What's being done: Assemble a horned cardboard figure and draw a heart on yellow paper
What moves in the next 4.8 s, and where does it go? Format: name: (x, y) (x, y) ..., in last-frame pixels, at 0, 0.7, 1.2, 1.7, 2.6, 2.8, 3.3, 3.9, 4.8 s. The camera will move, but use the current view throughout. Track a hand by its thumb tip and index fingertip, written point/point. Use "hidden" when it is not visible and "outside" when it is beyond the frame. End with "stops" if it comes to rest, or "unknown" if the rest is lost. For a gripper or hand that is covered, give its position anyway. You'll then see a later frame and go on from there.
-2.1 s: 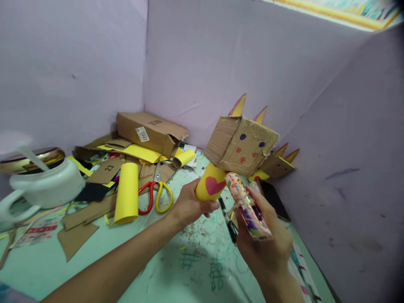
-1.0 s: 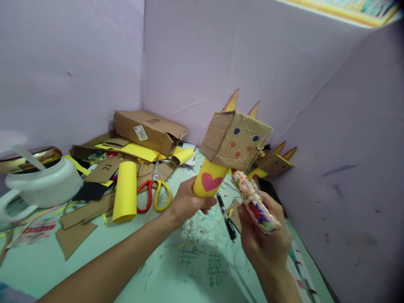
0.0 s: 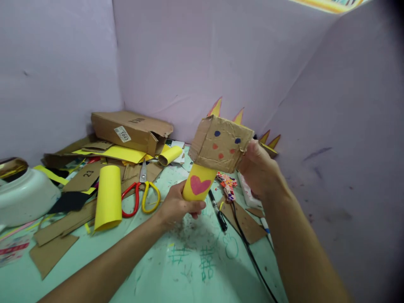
horned cardboard figure with yellow tube body and pink heart: (215, 157) (218, 190) (212, 201) (201, 198) (207, 190) (206, 191) (207, 195) stops
left hand: (209, 204)/(201, 193) (210, 228)/(213, 206) (193, 220)/(195, 167) (201, 211)/(198, 184) (208, 199)/(204, 178) (207, 201)/(204, 179) (207, 206)/(203, 181) stops
right hand: (253, 138)/(234, 134) (218, 192)/(234, 161) (204, 207)/(217, 176) (193, 240)/(203, 195) (190, 228)/(192, 218) stops

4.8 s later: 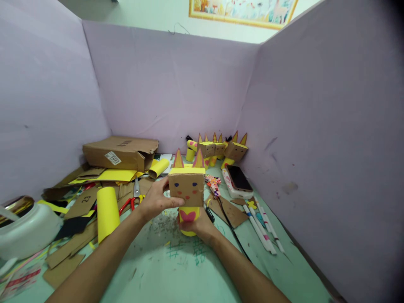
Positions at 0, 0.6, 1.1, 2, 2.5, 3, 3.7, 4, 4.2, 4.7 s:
horned cardboard figure with yellow tube body and pink heart: (187, 194) (188, 194) (187, 194) (187, 194) (187, 195) (187, 194) (208, 181) (199, 174) (193, 181) (195, 190)
left hand: (184, 201)/(182, 183) (184, 200)/(183, 184) (184, 200)/(183, 183) (184, 200)/(182, 183) (183, 200)/(182, 183) (184, 201)/(182, 183) (196, 214)/(204, 194) (198, 217)/(201, 193) (204, 218)/(198, 198) (201, 226)/(199, 213)
right hand: (180, 228)/(180, 219) (180, 227)/(180, 218) (180, 228)/(180, 217) (180, 228)/(180, 218) (180, 228)/(181, 218) (180, 227)/(180, 217) (193, 213)/(193, 203) (188, 215)/(188, 204) (185, 219)/(181, 207) (228, 174)/(214, 164)

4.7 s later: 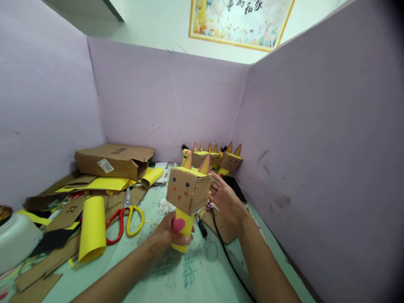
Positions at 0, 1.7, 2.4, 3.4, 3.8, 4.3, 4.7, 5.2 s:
horned cardboard figure with yellow tube body and pink heart: (187, 202) (187, 199) (175, 187) (191, 194) (174, 215) (166, 191) (179, 198) (175, 204)
left hand: (191, 241)/(190, 227) (191, 234)/(186, 215) (177, 217)/(174, 203) (173, 205)/(168, 191) (166, 216)/(174, 192) (168, 208)/(163, 185) (169, 216)/(170, 181) (162, 178)/(149, 156)
right hand: (220, 186)/(207, 174) (202, 200)/(190, 180) (180, 200)/(182, 186) (204, 182)/(188, 185) (187, 190)/(170, 204) (181, 211)/(191, 178) (176, 217)/(184, 186) (172, 219)/(178, 193)

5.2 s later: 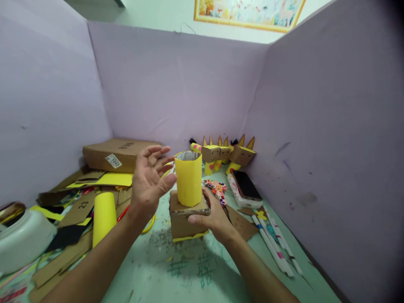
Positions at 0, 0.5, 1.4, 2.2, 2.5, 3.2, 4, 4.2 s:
horned cardboard figure with yellow tube body and pink heart: (189, 203) (192, 203) (190, 206) (194, 207) (200, 196) (199, 206) (198, 216) (198, 216)
left hand: (177, 175)/(161, 151) (181, 193)/(182, 182) (184, 199)/(174, 206) (196, 199)/(189, 189) (184, 179)/(153, 134) (181, 209)/(188, 166) (191, 237)/(197, 200) (192, 238)/(197, 202)
right hand: (188, 219)/(192, 190) (189, 226)/(197, 187) (186, 234)/(195, 193) (187, 231)/(196, 192) (200, 220)/(201, 183) unknown

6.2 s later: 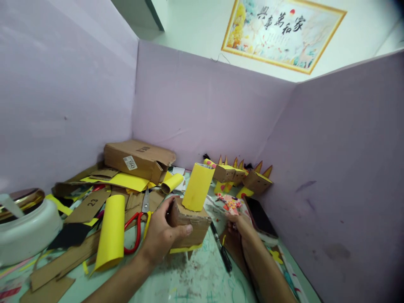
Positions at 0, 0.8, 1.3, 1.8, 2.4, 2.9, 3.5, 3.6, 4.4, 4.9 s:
horned cardboard figure with yellow tube body and pink heart: (192, 210) (194, 211) (199, 220) (201, 225) (202, 226) (201, 224) (204, 218) (203, 217) (200, 215) (192, 209)
colorful patterned hot glue gun: (230, 205) (237, 242) (250, 237) (244, 232) (242, 229) (238, 230) (234, 230) (231, 229) (232, 229) (262, 199)
left hand: (192, 226)/(185, 198) (195, 229)/(181, 196) (198, 235)/(194, 206) (197, 239)/(201, 214) (197, 240)/(201, 214) (200, 240)/(197, 210) (205, 244)/(189, 208) (206, 242)/(188, 207) (204, 243)/(187, 206) (195, 222)/(182, 198)
right hand: (225, 209)/(228, 213) (230, 257)/(237, 223) (246, 253)/(233, 223) (250, 252)/(233, 239) (253, 249)/(250, 250) unknown

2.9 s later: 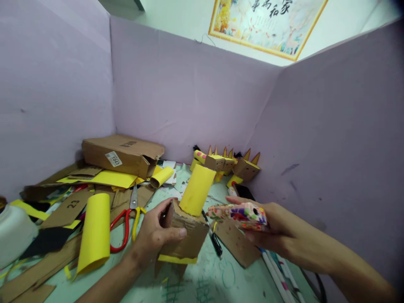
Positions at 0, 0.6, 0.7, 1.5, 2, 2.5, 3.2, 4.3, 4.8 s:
horned cardboard figure with yellow tube body and pink heart: (188, 215) (191, 209) (190, 208) (187, 207) (178, 202) (186, 207) (201, 223) (197, 224) (178, 194)
colorful patterned hot glue gun: (224, 217) (219, 218) (216, 217) (218, 217) (248, 185) (221, 207) hidden hidden (229, 213)
left hand: (186, 231)/(184, 202) (192, 235)/(176, 201) (193, 233)/(175, 200) (190, 234)/(173, 199) (180, 215)/(169, 191) (184, 225)/(175, 193) (194, 245)/(192, 204) (194, 247)/(193, 208) (176, 217)/(167, 180)

